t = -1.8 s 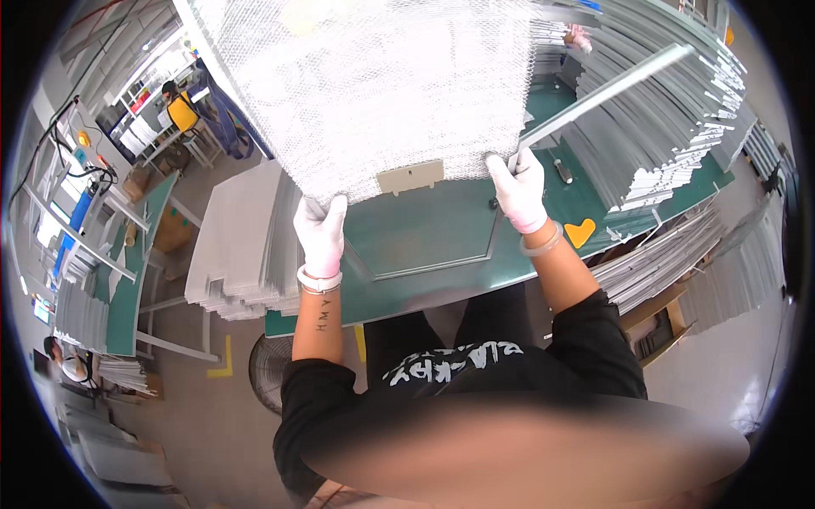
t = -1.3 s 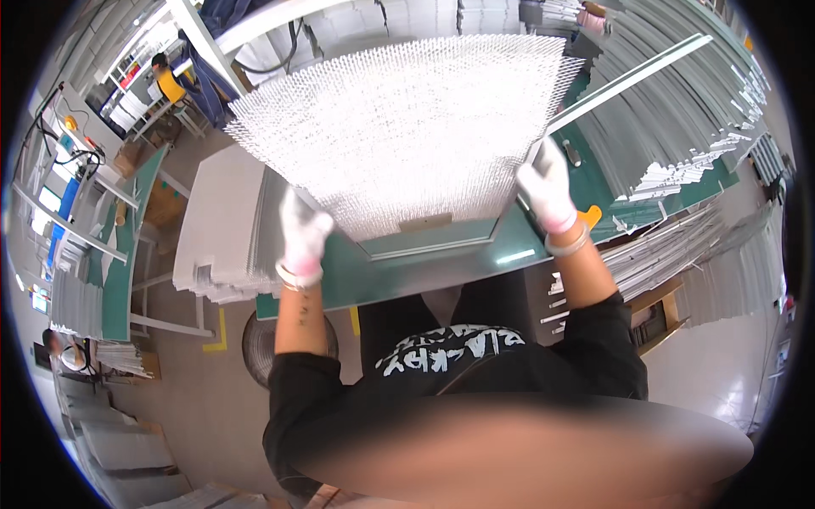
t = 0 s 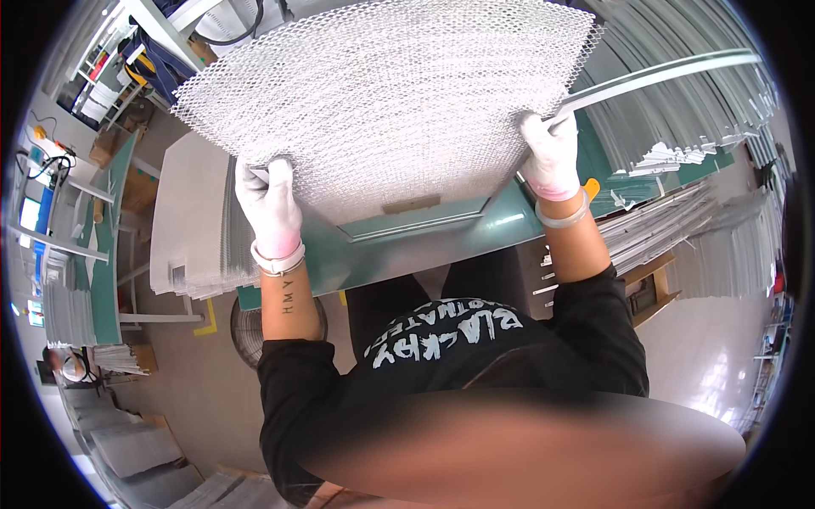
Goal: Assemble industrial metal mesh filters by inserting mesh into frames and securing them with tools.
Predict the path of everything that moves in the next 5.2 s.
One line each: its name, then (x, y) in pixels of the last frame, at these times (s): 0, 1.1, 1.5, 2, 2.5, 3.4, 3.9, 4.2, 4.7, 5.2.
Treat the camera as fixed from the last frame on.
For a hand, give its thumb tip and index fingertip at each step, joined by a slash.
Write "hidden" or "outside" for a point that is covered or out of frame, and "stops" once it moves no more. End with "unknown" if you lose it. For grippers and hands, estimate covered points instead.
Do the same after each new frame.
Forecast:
silver metal mesh sheet: (395, 112) (399, 144) (404, 161) (406, 167) (428, 241) (455, 300) (449, 248) (409, 169) (444, 269) (452, 284)
aluminium filter frame: (410, 185) (407, 191) (410, 173) (406, 174) (428, 241) (455, 300) (449, 248) (409, 172) (444, 269) (452, 284)
left hand: (279, 157)/(269, 139) (306, 199)/(290, 180) (324, 207)/(310, 181) (305, 204)/(300, 176) (328, 293)/(348, 277) (446, 244)/(459, 223) (371, 221)/(411, 224) (311, 205)/(298, 190) (357, 307)/(384, 286) (382, 270)/(393, 245)
right hand: (517, 106)/(519, 81) (509, 146)/(504, 116) (490, 158)/(483, 136) (517, 143)/(508, 118) (563, 212)/(551, 202) (590, 312)/(561, 279) (565, 218)/(555, 208) (516, 114)/(511, 108) (573, 244)/(552, 234) (575, 252)/(554, 247)

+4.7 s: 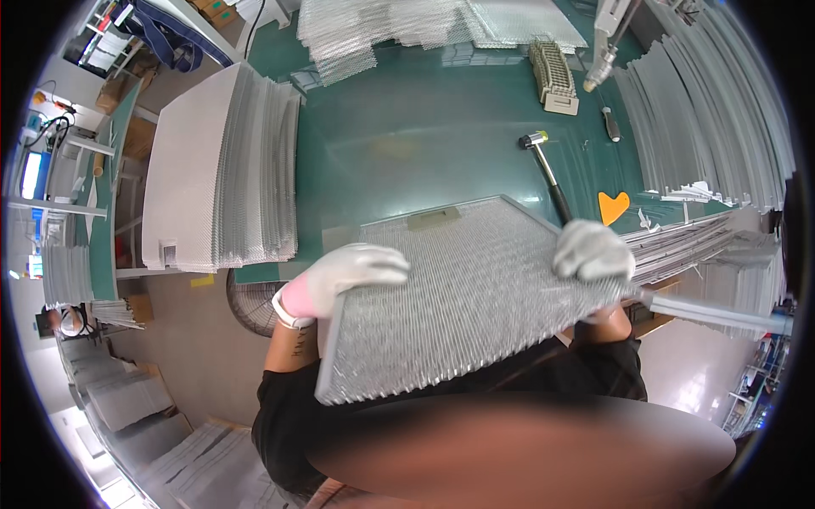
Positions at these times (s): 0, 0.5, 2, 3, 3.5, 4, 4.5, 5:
silver metal mesh sheet: (458, 293) (463, 297) (429, 149) (432, 195) (425, 181) (417, 183) (436, 192) (398, 138)
aluminium filter frame: (458, 293) (463, 297) (429, 153) (433, 189) (424, 175) (416, 177) (436, 192) (398, 138)
mallet with black handle: (549, 176) (549, 176) (549, 176) (549, 176) (549, 176) (549, 176) (550, 169) (755, 209)
left hand: (357, 314)/(389, 291) (388, 257)/(404, 231) (302, 146)/(282, 123) (321, 159)/(313, 135) (327, 122)/(261, 117) (303, 133)/(267, 106) (497, 131)/(555, 117) (555, 158)/(539, 134)
right hand: (603, 299)/(583, 276) (603, 310)/(581, 290) (563, 103)/(566, 109) (534, 142)/(514, 119) (495, 116)/(402, 87) (482, 121)/(409, 92) (557, 203)/(568, 177) (706, 271)/(747, 212)

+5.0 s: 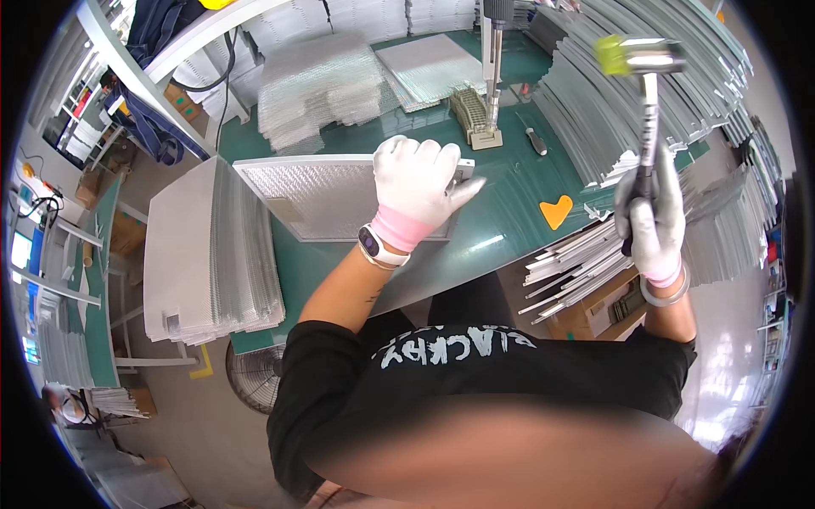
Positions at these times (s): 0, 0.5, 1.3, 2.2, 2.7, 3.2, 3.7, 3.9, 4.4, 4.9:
silver metal mesh sheet: (346, 199) (344, 198) (344, 196) (344, 191) (345, 193) (333, 190) (341, 193) (339, 193) (380, 267) (420, 293)
aluminium filter frame: (346, 199) (344, 198) (344, 196) (344, 191) (345, 193) (333, 190) (341, 193) (339, 193) (380, 267) (420, 293)
mallet with black handle: (647, 134) (521, 183) (508, 202) stops
orange electric screwdriver with grey screw feeder: (494, 19) (494, 19) (454, 30) (459, 40) (453, 43) (424, 59) (440, 82) (440, 67) (458, 52) (438, 86)
left hand: (473, 181)/(452, 166) (470, 176)/(457, 160) (472, 166)/(461, 168) (471, 169)/(472, 156) (471, 169)/(466, 165) (478, 173)/(476, 165) (474, 170)/(464, 159) (471, 173)/(466, 163) (382, 356)/(380, 352) (396, 260)/(379, 255)
right hand: (628, 210)/(644, 141) (573, 221)/(558, 175) outside outside outside outside outside outside outside outside/(457, 1)

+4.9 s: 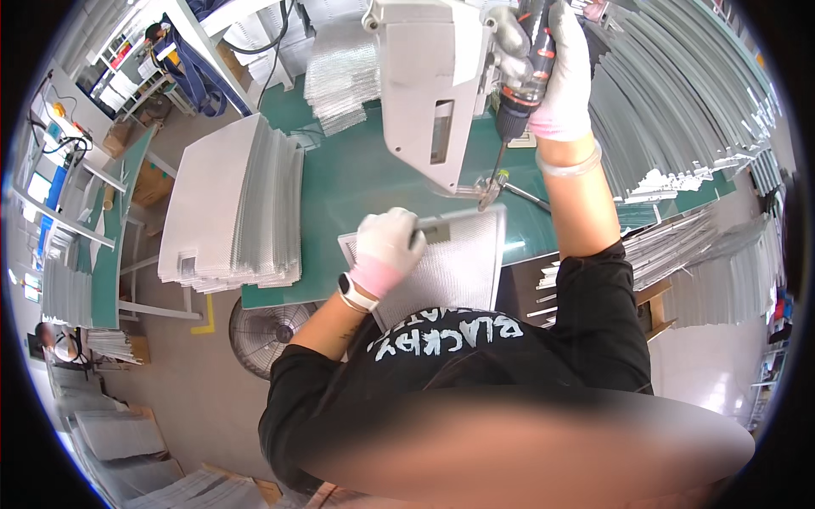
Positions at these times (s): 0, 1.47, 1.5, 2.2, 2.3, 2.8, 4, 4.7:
silver metal mesh sheet: (439, 270) (478, 293) (479, 293) (486, 293) (488, 295) (486, 298) (427, 289) (427, 289)
aluminium filter frame: (439, 270) (477, 280) (478, 279) (484, 276) (486, 280) (485, 287) (427, 289) (427, 289)
orange electric screwdriver with grey screw feeder: (490, 70) (465, 148) (471, 139) (452, 149) (446, 164) (455, 180) (578, 158) (574, 162)
left hand: (421, 234)/(406, 226) (460, 284)/(461, 257) (458, 282)/(459, 255) (459, 280)/(458, 256) (462, 283)/(460, 259) (465, 290)/(464, 263) (532, 258)/(567, 166) (542, 275)/(581, 231)
right hand: (567, 4)/outside (548, 94)/(463, 105) (567, 85)/(482, 105) (520, 108)/(444, 105) (508, 133)/(427, 104) (516, 162)/(429, 142) (616, 128)/(558, 109) (604, 141)/(548, 125)

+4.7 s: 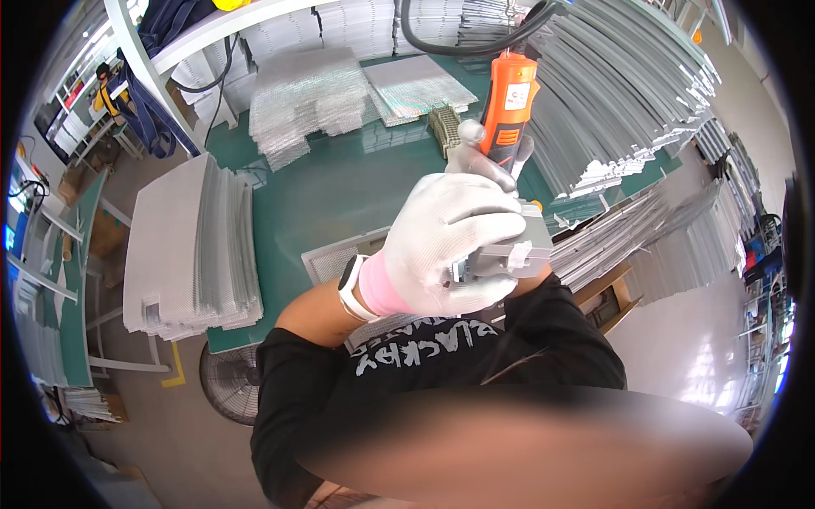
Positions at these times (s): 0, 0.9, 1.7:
orange electric screwdriver with grey screw feeder: (507, 165) (492, 174) (490, 180)
left hand: (494, 274)/(522, 226) (453, 261)/(464, 252) (442, 264)/(462, 245)
right hand: (535, 141)/(479, 135) (529, 162)/(460, 156) (525, 162)/(462, 156)

